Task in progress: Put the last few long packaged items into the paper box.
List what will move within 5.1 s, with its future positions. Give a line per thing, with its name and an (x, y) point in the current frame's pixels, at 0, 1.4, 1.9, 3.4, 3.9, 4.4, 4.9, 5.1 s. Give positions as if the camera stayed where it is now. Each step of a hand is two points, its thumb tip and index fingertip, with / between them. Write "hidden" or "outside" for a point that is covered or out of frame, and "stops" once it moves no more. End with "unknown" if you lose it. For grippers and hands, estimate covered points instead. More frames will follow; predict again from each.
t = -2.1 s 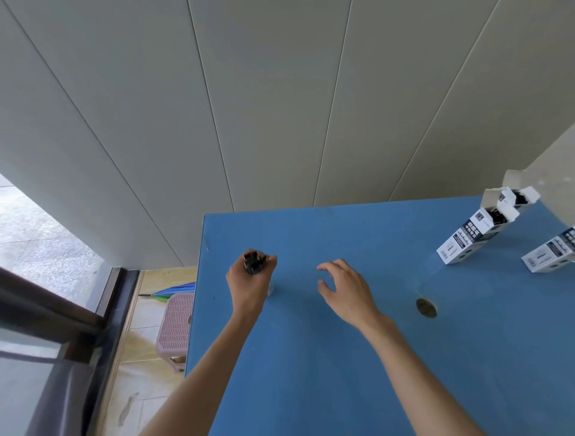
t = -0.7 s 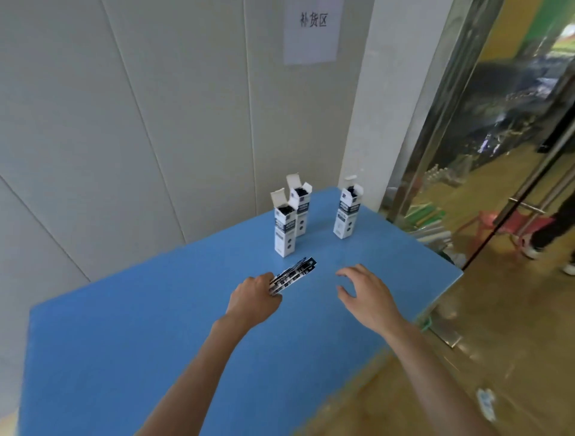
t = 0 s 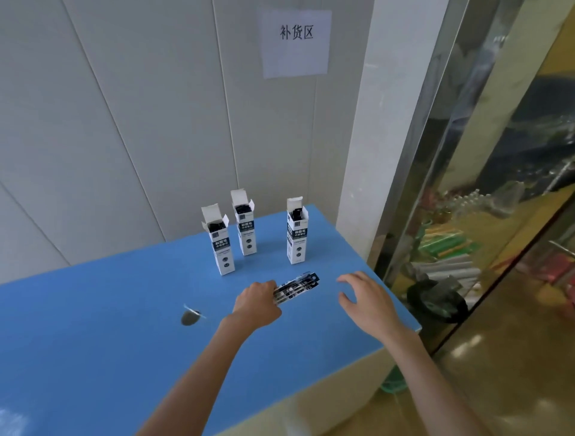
white and black pen refill box: (296, 236) (296, 236) (294, 234) (270, 256) (276, 251) (282, 250) (292, 251) (293, 249)
bunch of long packaged pen refills: (292, 289) (332, 257) (327, 258) (323, 261) (330, 255) stops
few long packaged pen refills: hidden hidden hidden hidden (326, 250) (327, 223) (324, 196) (319, 201)
left hand: (272, 306)/(270, 298) (332, 269)/(306, 255) (311, 235)/(279, 227) (287, 255)/(270, 252) (293, 252)/(277, 247) (296, 256)/(278, 243) (304, 256)/(288, 238) (305, 254)/(290, 235)
right hand: (339, 290)/(338, 279) (350, 247)/(344, 243) (339, 254)/(332, 250) (329, 272)/(329, 269) (323, 242)/(321, 248) (322, 228)/(338, 232) (322, 194)/(321, 201) (317, 200)/(316, 208)

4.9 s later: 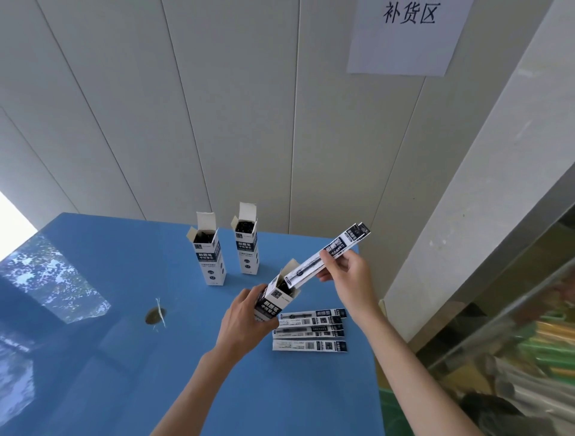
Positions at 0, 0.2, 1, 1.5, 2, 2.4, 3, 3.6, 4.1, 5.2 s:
white and black pen refill box: (271, 301) (273, 299) (271, 298) (260, 299) (250, 309) (248, 308) (254, 303) (271, 297) (272, 299) (268, 304)
few long packaged pen refills: (327, 255) (318, 259) (289, 280) hidden hidden hidden hidden hidden hidden hidden
few long packaged pen refills: hidden hidden hidden hidden hidden hidden (316, 300) (329, 282) (332, 259) (307, 268)
left hand: (276, 316)/(270, 284) (278, 315)/(273, 282) (276, 313)/(272, 280) (262, 317)/(257, 284) (251, 327)/(246, 294) (250, 326)/(244, 294) (256, 320)/(250, 289) (272, 314)/(266, 282) (274, 317)/(269, 284) (274, 321)/(269, 286)
right hand: (324, 252)/(322, 259) (314, 257)/(311, 265) (295, 283)/(296, 273) (308, 304)/(303, 302) (310, 333)/(305, 317) (312, 324)/(310, 322) (314, 305)/(305, 305) (317, 283)/(314, 279) (329, 252)/(330, 255) (297, 268)/(301, 272)

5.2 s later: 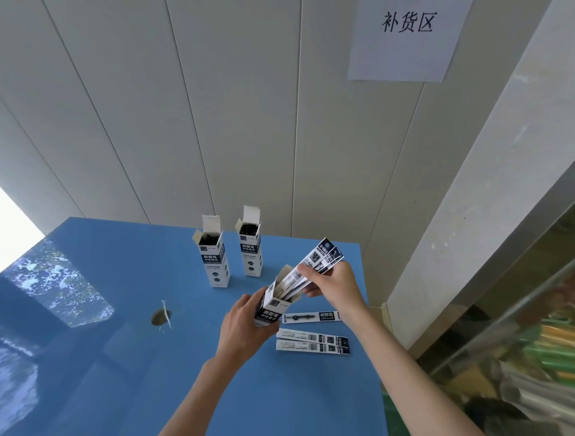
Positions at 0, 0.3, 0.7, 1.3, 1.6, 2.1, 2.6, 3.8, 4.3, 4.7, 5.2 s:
white and black pen refill box: (271, 305) (275, 306) (272, 304) (275, 300) (277, 299) (272, 301) (263, 303) (256, 308) (258, 306) (260, 304) (268, 302)
bunch of long packaged pen refills: (313, 337) (313, 337) (313, 337) (313, 337) (313, 337) (313, 337) (311, 336) (310, 322) (307, 315) (318, 326) (328, 291)
few long packaged pen refills: (310, 269) (312, 271) (316, 267) (306, 269) (299, 279) hidden hidden hidden hidden hidden hidden
left hand: (278, 321)/(273, 286) (281, 322)/(277, 287) (278, 321)/(272, 285) (276, 318)/(272, 277) (280, 318)/(275, 276) (273, 321)/(269, 279) (264, 323)/(258, 283) (258, 328)/(252, 291) (260, 325)/(254, 288) (263, 324)/(257, 287) (269, 324)/(265, 287)
right hand: (300, 268)/(304, 272) (300, 269)/(307, 273) (313, 260)/(314, 269) (299, 270)/(307, 267) (291, 286)/(292, 281) (302, 286)/(296, 280) (304, 320)/(303, 315) (310, 329)/(313, 320) (329, 333)/(312, 323) (333, 326)/(313, 315) (326, 298)/(333, 304)

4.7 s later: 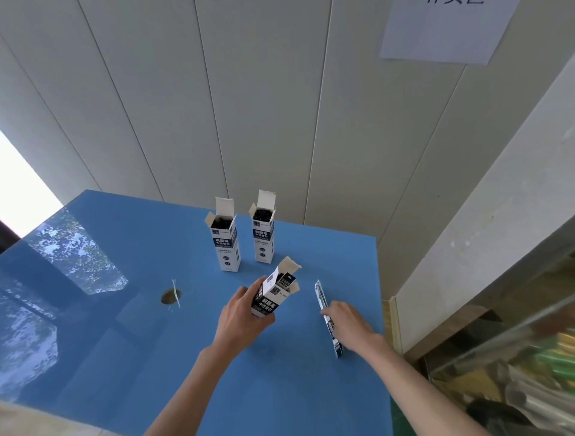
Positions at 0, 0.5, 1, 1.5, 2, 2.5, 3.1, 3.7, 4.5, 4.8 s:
white and black pen refill box: (270, 293) (279, 292) (295, 295) (296, 287) (297, 291) (294, 293) (308, 273) (347, 223) (265, 205) (271, 203)
bunch of long packaged pen refills: (328, 318) (341, 286) (337, 247) (322, 251) (315, 268) hidden hidden hidden hidden hidden
left hand: (271, 313)/(267, 275) (279, 314)/(276, 276) (297, 318)/(297, 276) (298, 310)/(300, 270) (298, 311)/(296, 271) (298, 313)/(296, 270) (319, 283)/(310, 245) (363, 215)/(343, 166) (303, 174)/(301, 147) (309, 164)/(309, 140)
right hand: (343, 320)/(323, 307) (339, 291)/(345, 299) (333, 243)/(333, 249) (308, 257)/(311, 260) (309, 274)/(311, 272) (307, 284)/(308, 281) (342, 241)/(338, 240) (368, 181)/(362, 171) (317, 139)/(314, 152) (324, 139)/(319, 144)

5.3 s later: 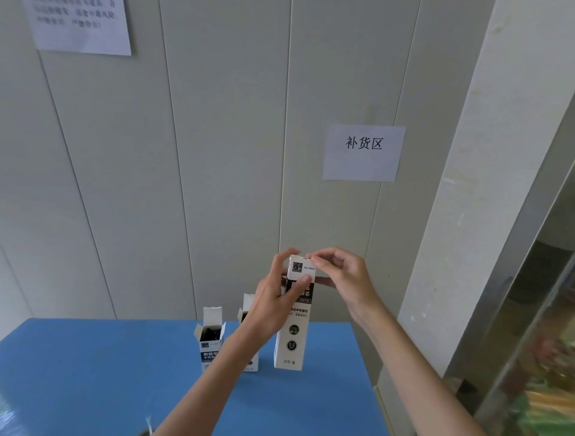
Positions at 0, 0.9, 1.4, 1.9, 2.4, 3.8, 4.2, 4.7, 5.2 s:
white and black pen refill box: (296, 312) (319, 339) stops
white and black pen refill box: (249, 337) (249, 337) (249, 337) (249, 337) (250, 338) (296, 333) (301, 341) (302, 335) (288, 331)
left hand: (309, 274)/(300, 253) (271, 297)/(265, 275) (266, 300)/(259, 280) (254, 315)/(249, 293) (238, 319)/(235, 298) (295, 291)/(303, 284) (301, 293)/(308, 289) (304, 289)/(297, 273) (292, 309)/(293, 302)
right hand: (313, 258)/(311, 261) (327, 331)/(318, 318) (333, 332)/(320, 311) (300, 317)/(294, 296) (253, 337)/(263, 309) (309, 274)/(306, 279) (311, 280)/(308, 279) (314, 281)/(312, 281) (298, 311)/(294, 296)

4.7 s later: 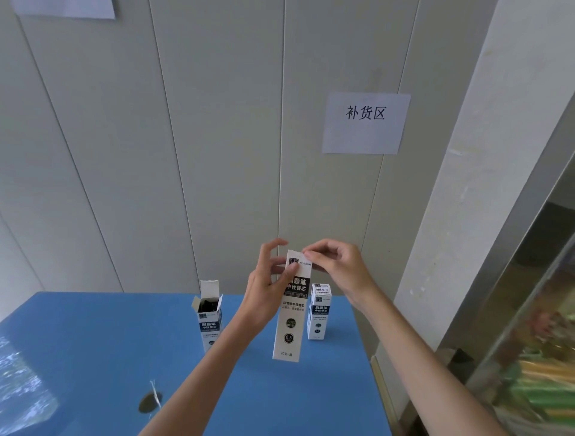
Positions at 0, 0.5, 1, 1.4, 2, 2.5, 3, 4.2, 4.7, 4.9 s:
white and black pen refill box: (293, 306) (282, 302) (287, 312) stops
white and black pen refill box: (210, 323) (210, 323) (210, 323) (210, 323) (210, 323) (210, 323) (204, 324) (179, 285) (177, 285) (181, 283)
left hand: (295, 262)/(289, 245) (285, 281)/(286, 274) (261, 284)/(262, 262) (256, 283)/(255, 264) (226, 293)/(222, 268) (180, 318)/(175, 288) (198, 322)/(200, 297) (187, 245)/(195, 231) (186, 245)/(195, 231) (190, 247)/(185, 228)
right hand: (306, 254)/(304, 253) (292, 283)/(288, 269) (292, 299)/(288, 287) (293, 301)/(291, 287) (281, 293)/(276, 276) (239, 316)/(243, 296) (211, 321)/(219, 302) (209, 225)/(211, 233) (211, 234)/(208, 234) (213, 237)/(211, 237)

